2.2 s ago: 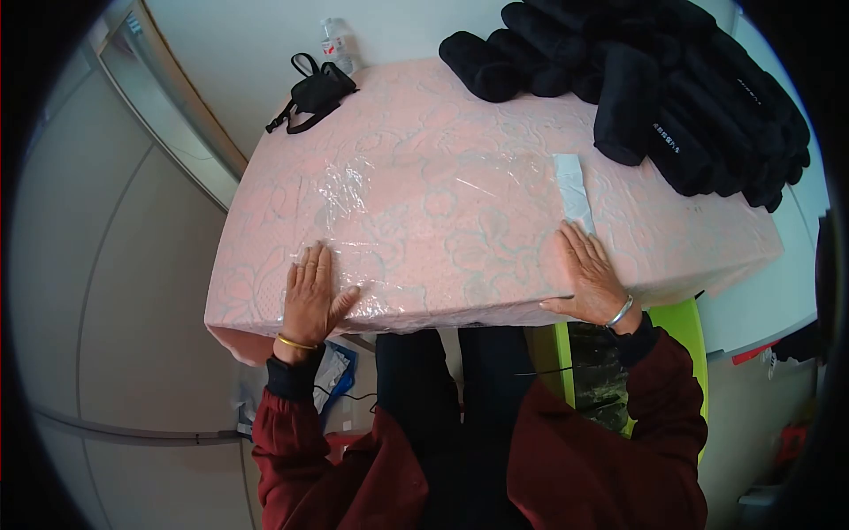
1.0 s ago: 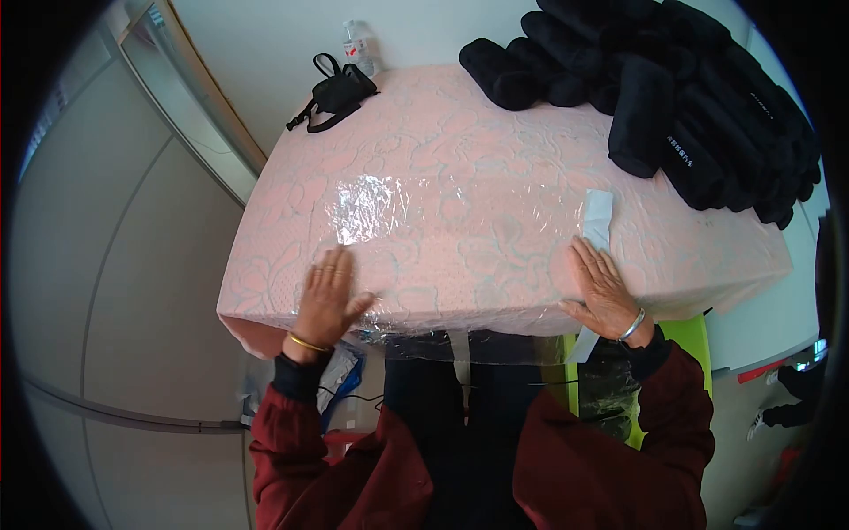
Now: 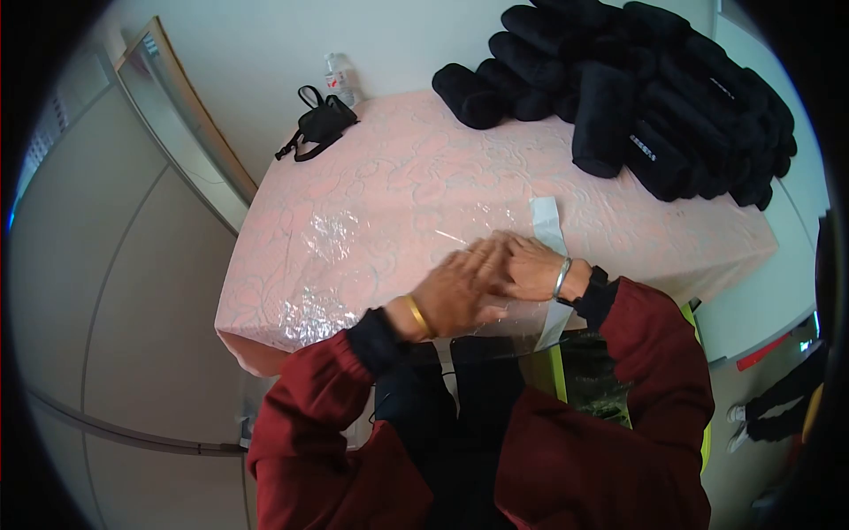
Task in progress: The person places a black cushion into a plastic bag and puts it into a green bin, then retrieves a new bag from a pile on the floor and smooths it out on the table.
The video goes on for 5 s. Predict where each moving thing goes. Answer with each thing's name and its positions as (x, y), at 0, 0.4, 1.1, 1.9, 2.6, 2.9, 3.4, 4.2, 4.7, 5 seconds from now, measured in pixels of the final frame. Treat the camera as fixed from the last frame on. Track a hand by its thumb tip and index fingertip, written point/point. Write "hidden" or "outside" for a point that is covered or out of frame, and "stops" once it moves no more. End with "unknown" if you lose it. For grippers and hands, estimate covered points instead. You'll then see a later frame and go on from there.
clear plastic bag with white handle strip: (422, 272) (406, 261) (422, 274) (428, 273) (431, 270) (413, 221) (403, 211) (419, 240) (406, 248) (406, 237)
left hand: (498, 311)/(489, 247) (489, 285)/(477, 231) (339, 260)/(315, 231) (367, 247)/(357, 215) (356, 236)/(349, 224) (318, 205)/(312, 218) (342, 236)/(341, 250) (342, 280)/(325, 262) (412, 336)/(400, 264) (405, 337)/(391, 270)
right hand: (495, 291)/(494, 246) (497, 271)/(497, 221) (519, 254)/(524, 210) (520, 253)/(525, 210) (513, 340)/(507, 326) (504, 349)/(499, 335) (485, 271)/(476, 267) (509, 299)/(508, 279) (463, 329)/(454, 271) (477, 320)/(462, 262)

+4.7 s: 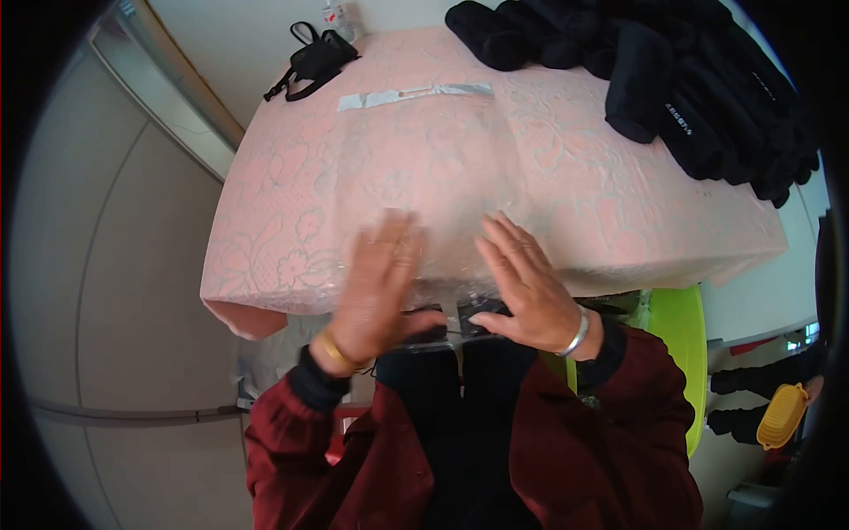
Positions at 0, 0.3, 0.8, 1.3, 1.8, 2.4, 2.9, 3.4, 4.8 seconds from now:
clear plastic bag with white handle strip: (427, 205) (421, 189) (426, 186) (436, 201) (439, 190) (453, 212) (438, 205) (451, 219) (454, 244)
left hand: (431, 310)/(421, 226) (418, 305)/(403, 228) (365, 297)/(339, 235) (470, 329)/(443, 238) (392, 273)/(357, 216) (397, 321)/(366, 255) (440, 277)/(412, 217) (393, 298)/(359, 244) (407, 307)/(373, 250)
right hand: (490, 305)/(487, 239) (500, 288)/(489, 223) (519, 296)/(518, 223) (501, 308)/(511, 222) (519, 289)/(530, 206) (536, 314)/(556, 238) (516, 289)/(529, 209) (531, 325)/(552, 247) (535, 305)/(551, 235)

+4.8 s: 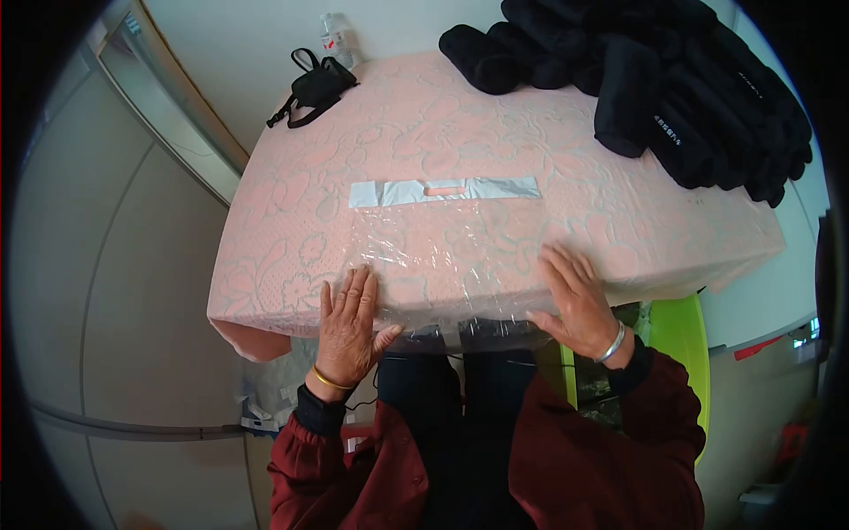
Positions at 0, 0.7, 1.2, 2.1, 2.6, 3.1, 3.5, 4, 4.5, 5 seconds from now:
clear plastic bag with white handle strip: (448, 265) (447, 258) (446, 267) (450, 263) (445, 276) (448, 267) (449, 203) (407, 244) (432, 250) (417, 254)
left hand: (405, 326)/(373, 272) (406, 293)/(373, 240) (390, 285)/(344, 242) (367, 262)/(334, 223) (347, 332)/(320, 310) (339, 338)/(290, 308) (367, 345)/(322, 311) (357, 343)/(333, 316) (327, 339)/(315, 318) (347, 322)/(292, 293)
right hand: (528, 321)/(541, 253) (517, 299)/(526, 231) (531, 289)/(545, 223) (519, 280)/(521, 221) (554, 306)/(554, 286) (549, 260)/(537, 255) (571, 204)/(564, 194) (567, 208)/(552, 201) (602, 212)/(602, 204) (620, 237)/(645, 210)

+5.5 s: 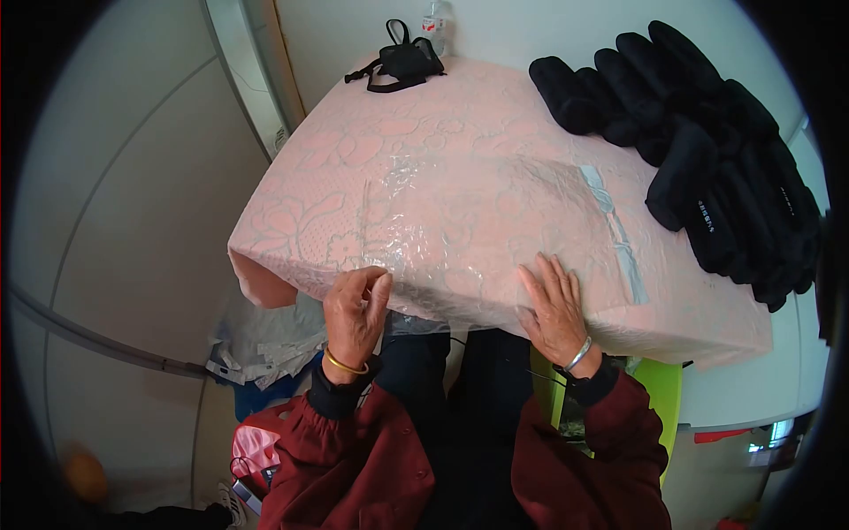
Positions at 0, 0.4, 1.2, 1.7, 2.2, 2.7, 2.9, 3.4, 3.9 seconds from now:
clear plastic bag with white handle strip: (491, 241) (491, 230) (505, 233) (524, 244) (517, 244) (518, 239) (522, 243) (519, 242) (510, 227)
left hand: (395, 294)/(369, 254) (382, 277)/(379, 252) (501, 332)/(495, 268) (391, 296)/(380, 243) (545, 334)/(548, 265) (425, 258)/(408, 211) (412, 253)/(393, 209) (560, 280)/(556, 226) (435, 219)/(407, 174)
right hand: (522, 315)/(527, 266) (508, 309)/(515, 261) (553, 320)/(574, 264) (585, 336)/(621, 284) (551, 326)/(574, 268) (592, 318)/(615, 273) (597, 319)/(622, 276) (569, 308)/(590, 254) (586, 313)/(603, 266)

